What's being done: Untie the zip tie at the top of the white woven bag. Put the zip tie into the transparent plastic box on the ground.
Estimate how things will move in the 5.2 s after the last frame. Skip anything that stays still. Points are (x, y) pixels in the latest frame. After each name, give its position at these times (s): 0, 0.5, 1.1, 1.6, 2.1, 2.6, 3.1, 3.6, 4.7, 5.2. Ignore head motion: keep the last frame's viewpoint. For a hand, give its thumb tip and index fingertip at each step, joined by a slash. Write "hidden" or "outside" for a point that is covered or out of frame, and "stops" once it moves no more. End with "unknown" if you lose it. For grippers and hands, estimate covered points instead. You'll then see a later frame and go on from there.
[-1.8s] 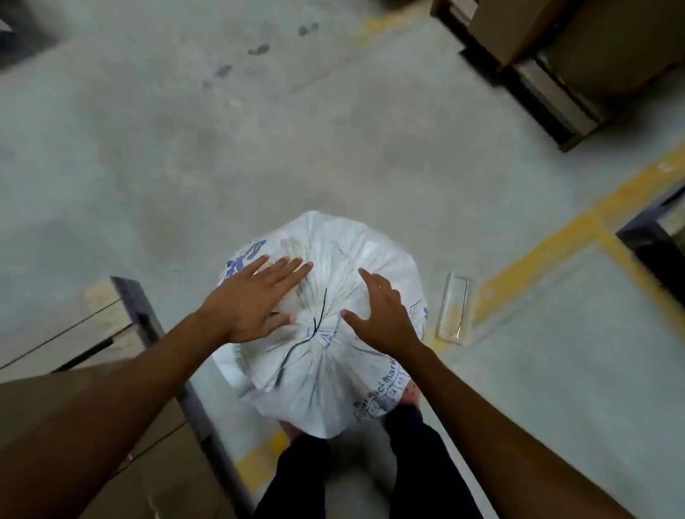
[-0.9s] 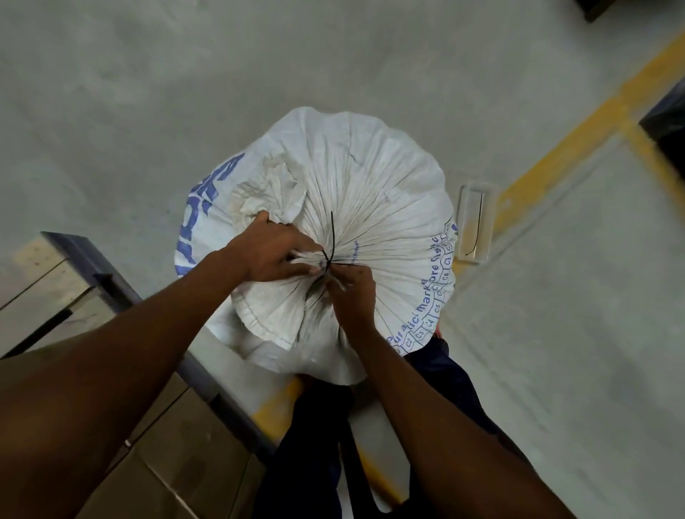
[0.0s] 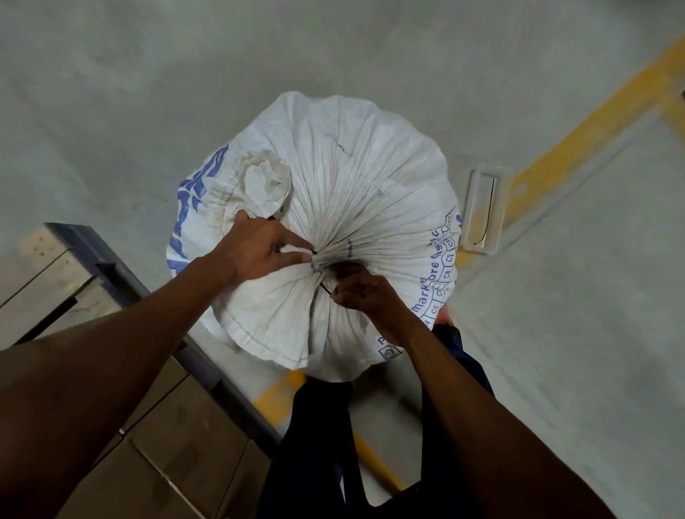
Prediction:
black zip tie: (325, 288) (315, 255) (303, 214) (316, 200) (345, 188) (389, 211) (482, 212) (512, 231) (503, 233) (503, 233)
left hand: (311, 251)/(313, 243) (316, 238)/(313, 234) (299, 189)/(299, 185) (293, 171)/(289, 175) (299, 167)/(296, 172) (358, 173)/(348, 178) (466, 169)/(462, 158) (508, 199)/(502, 202) (483, 216)/(491, 191) (528, 145)/(544, 78)
right hand: (332, 302)/(336, 294) (339, 288)/(335, 275) (312, 224)/(302, 226) (327, 229)/(320, 204) (359, 184)/(349, 188) (427, 184)/(410, 177) (520, 181)/(510, 183) (531, 218)/(524, 218) (490, 234)/(505, 213) (535, 169)/(569, 101)

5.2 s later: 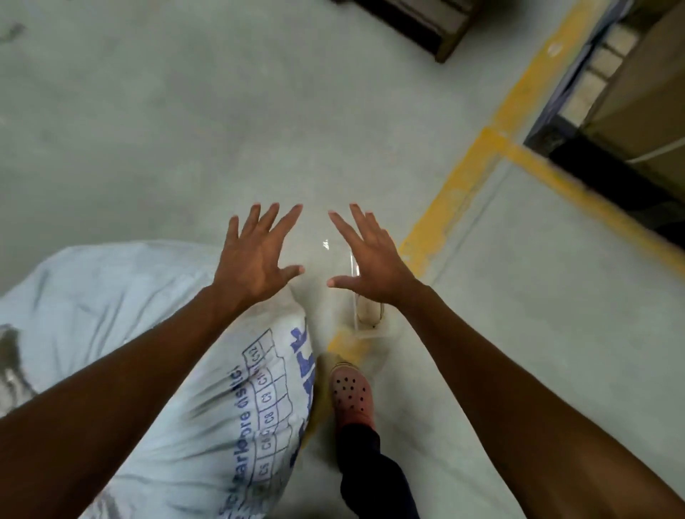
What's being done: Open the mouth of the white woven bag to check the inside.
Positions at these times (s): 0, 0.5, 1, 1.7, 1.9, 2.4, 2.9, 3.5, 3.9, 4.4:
white woven bag with blue print: (171, 380) (171, 380) (171, 380) (221, 359) (224, 356) (221, 356) (224, 354) (242, 354) (225, 352) (219, 357)
left hand: (306, 263)/(295, 199) outside outside outside outside outside outside outside/(23, 497) outside outside
right hand: (325, 283)/(334, 211) (73, 442)/(34, 304) outside outside outside outside outside outside/(90, 477) outside/(150, 470) outside/(149, 492)

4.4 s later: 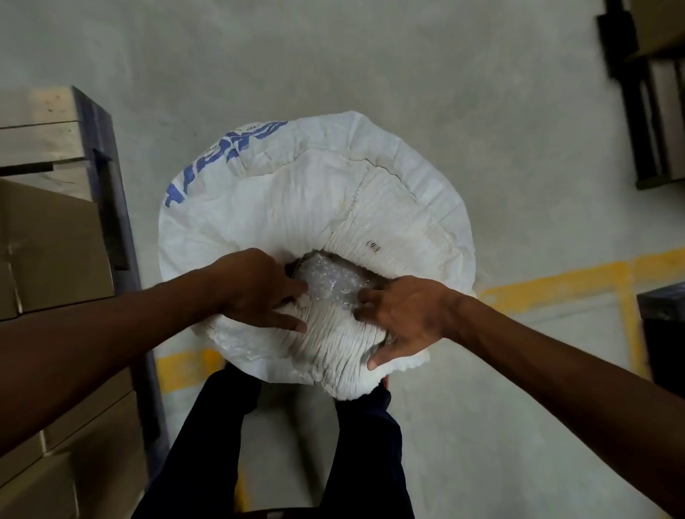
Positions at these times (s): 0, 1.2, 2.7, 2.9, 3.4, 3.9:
white woven bag with blue print: (318, 251) (315, 237) (315, 241) (313, 241) (313, 240) (316, 248)
left hand: (300, 329)/(293, 293) (299, 217)/(270, 178) (287, 170)/(255, 167) (296, 180)/(251, 162) (271, 184)/(246, 208) (257, 196)/(239, 219)
right hand: (366, 366)/(360, 314) (362, 236)/(377, 189) (352, 196)/(398, 171) (358, 204)/(423, 186) (398, 249)/(397, 253) (409, 258)/(420, 275)

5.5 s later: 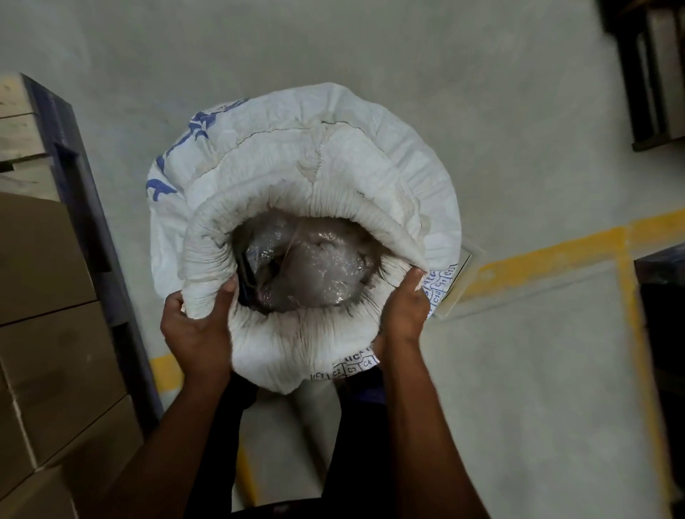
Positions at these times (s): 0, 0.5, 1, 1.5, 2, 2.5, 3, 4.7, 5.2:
white woven bag with blue print: (305, 235) (301, 234) (303, 234) (302, 233) (300, 235) (298, 217) (305, 206) (295, 234) (295, 248)
left hand: (231, 279)/(213, 291) (256, 285)/(204, 309) (262, 303)/(227, 316) (265, 295)/(203, 294) (289, 238)/(287, 232) (260, 156)/(245, 119) (273, 126)/(253, 77) unknown
right hand: (419, 265)/(397, 278) (403, 278)/(410, 298) (418, 273)/(383, 289) (431, 277)/(404, 279) (345, 232)/(321, 238) (391, 145)/(371, 124) (412, 77)/(385, 64) (371, 375)/(338, 348) (384, 402)/(344, 370)

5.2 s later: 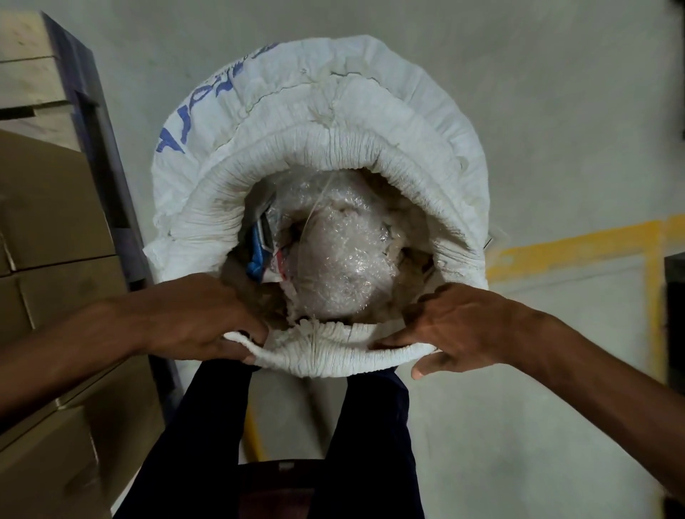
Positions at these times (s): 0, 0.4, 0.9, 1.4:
white woven bag with blue print: (321, 209) (320, 203) (320, 200) (318, 178)
left hand: (264, 357)/(281, 333) (264, 350)/(269, 328) (303, 210)/(287, 152) (268, 131)/(234, 18)
right hand: (403, 371)/(363, 337) (391, 375)/(363, 315) (358, 210)/(358, 176) (386, 148)/(397, 54)

